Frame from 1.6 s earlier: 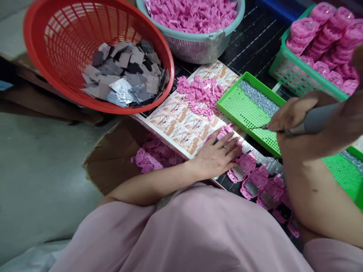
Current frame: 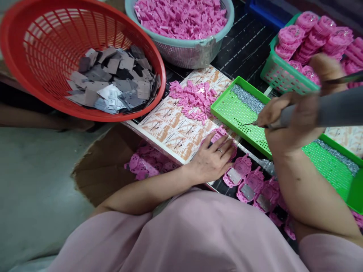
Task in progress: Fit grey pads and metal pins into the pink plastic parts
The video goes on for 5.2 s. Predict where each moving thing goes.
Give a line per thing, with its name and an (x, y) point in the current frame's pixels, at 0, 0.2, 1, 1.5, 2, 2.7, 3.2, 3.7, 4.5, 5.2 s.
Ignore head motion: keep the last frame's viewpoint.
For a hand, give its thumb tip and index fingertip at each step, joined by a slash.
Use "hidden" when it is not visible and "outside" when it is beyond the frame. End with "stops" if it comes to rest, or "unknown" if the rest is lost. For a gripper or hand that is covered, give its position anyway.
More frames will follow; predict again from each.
grey electric screwdriver: (323, 112) (318, 136) (349, 135) (344, 114) (354, 157) (362, 157) (348, 118) (361, 157) hidden outside
pink plastic shell with grey pad: (228, 147) (228, 147) (228, 147) (227, 149) (228, 149) (229, 149) (227, 150) (230, 150) (223, 147) (219, 152)
pink plastic shell with grey pad: (237, 172) (237, 172) (237, 172) (242, 168) (244, 163) (244, 162) (243, 162) (244, 163) (235, 158) (235, 154)
pink plastic shell with dark grey pad: (250, 186) (250, 186) (250, 186) (250, 186) (250, 186) (250, 186) (250, 186) (250, 186) (250, 186) (247, 169)
left hand: (233, 163)/(234, 149) (232, 162)/(232, 149) (234, 163)/(233, 150) (244, 183)/(247, 162) (246, 179)/(248, 161) (247, 181)/(247, 160) (247, 179)/(247, 160) (247, 177)/(248, 160) (237, 170)/(241, 156) (251, 184)/(254, 162)
right hand: (302, 90)/(297, 66) (328, 115)/(323, 89) (361, 108)/(356, 86) (301, 107)/(301, 102) outside/(348, 105) (332, 144)/(344, 112) (303, 110)/(303, 101) outside unknown

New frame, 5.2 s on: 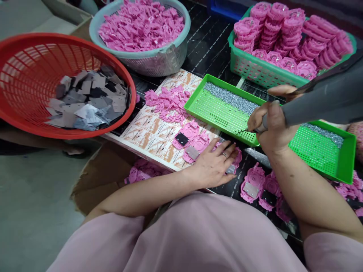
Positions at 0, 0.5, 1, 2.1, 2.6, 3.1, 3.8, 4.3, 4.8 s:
grey electric screwdriver: (318, 104) (308, 134) (302, 142) hidden (309, 150) (324, 135) (348, 111) (309, 99) (311, 141)
pink plastic shell with black pad: (186, 134) (186, 134) (186, 134) (186, 134) (186, 134) (176, 133) (174, 127) stops
pink plastic shell with grey pad: (196, 148) (196, 148) (196, 148) (196, 148) (196, 148) (179, 153) (177, 148) stops
pink plastic shell with dark grey pad: (232, 161) (234, 160) (233, 160) (233, 159) (233, 161) (218, 162) (214, 154) stops
pink plastic shell with grey pad: (253, 184) (253, 184) (253, 184) (253, 184) (253, 184) (253, 184) (239, 168) (239, 167) (239, 165)
left hand: (236, 175)/(237, 154) (237, 174)/(238, 154) (237, 174)/(237, 156) (237, 173)/(236, 152) (238, 172)/(237, 152) (227, 173)/(227, 151) (243, 187)/(249, 161) (243, 186)/(245, 157) (242, 184)/(244, 155)
right hand: (270, 104)/(273, 94) (306, 118)/(308, 91) (261, 143)/(262, 122) unknown

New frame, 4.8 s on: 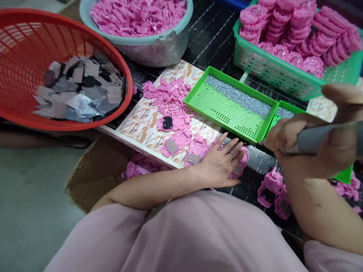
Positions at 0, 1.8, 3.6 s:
grey electric screwdriver: (326, 139) (336, 136) outside
pink plastic shell with grey pad: (239, 162) (239, 161) (221, 152)
pink plastic shell with black pad: (270, 188) (270, 188) (240, 158)
pink plastic shell with grey pad: (284, 203) (284, 203) (255, 173)
left hand: (242, 181)/(244, 152) (242, 180)/(242, 151) (255, 196)/(265, 179)
right hand: (336, 130)/(337, 92) (346, 129)/(343, 90) outside

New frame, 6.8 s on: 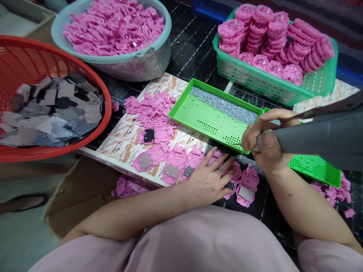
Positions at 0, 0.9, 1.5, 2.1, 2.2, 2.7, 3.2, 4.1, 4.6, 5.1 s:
grey electric screwdriver: (318, 139) (332, 138) (326, 195) (331, 185) (336, 168) (324, 124) outside (359, 163) (321, 123) (357, 190)
pink plastic shell with black pad: (231, 178) (231, 177) (232, 174) (233, 173) (232, 173) (232, 175) (231, 168) stops
left hand: (234, 191)/(235, 170) (234, 190)/(236, 168) (234, 188)/(235, 167) (234, 188)/(235, 167) (234, 188)/(235, 167) (239, 190)/(238, 168) (249, 201)/(254, 178) (249, 208)/(253, 177) stops
right hand: (262, 137)/(262, 118) (269, 135)/(271, 106) (294, 189)/(291, 161) (325, 178)/(317, 138) (332, 161)/(333, 124) (282, 120)/(284, 113) outside (360, 149)/(362, 111) (277, 117)/(273, 110) outside

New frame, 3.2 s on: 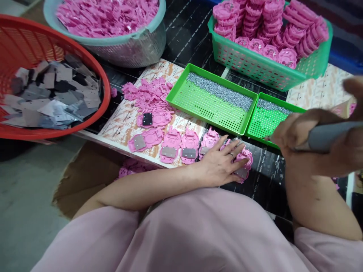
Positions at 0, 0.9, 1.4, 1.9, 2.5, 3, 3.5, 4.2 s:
grey electric screwdriver: (332, 137) (328, 117) (302, 90) (326, 141) (324, 159) hidden hidden hidden
pink plastic shell with grey pad: (243, 165) (242, 165) (243, 166) (243, 165) (243, 166) (244, 166) (239, 177) hidden
left hand: (242, 179)/(247, 159) (243, 186)/(247, 158) (243, 186)/(249, 158) (243, 185)/(248, 159) (244, 185)/(249, 158) (246, 184)/(252, 159) (172, 143)/(171, 120) (84, 196)/(85, 180)
right hand: (329, 128)/(349, 89) (326, 100)/(333, 72) (264, 88)/(262, 84) (341, 137)/(347, 96) (296, 155)/(297, 139) unknown

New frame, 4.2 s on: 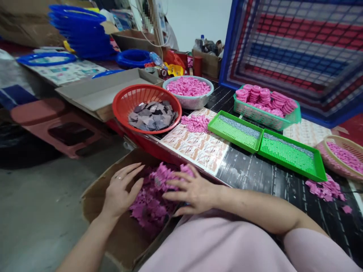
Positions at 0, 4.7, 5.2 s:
stack of pink plastic shells: (242, 95) (254, 81) (241, 161)
left hand: (142, 179)/(146, 167) (187, 145)/(192, 142) (207, 150)/(213, 144)
right hand: (174, 219)/(165, 196) (253, 76)/(250, 82) (237, 158)/(237, 147)

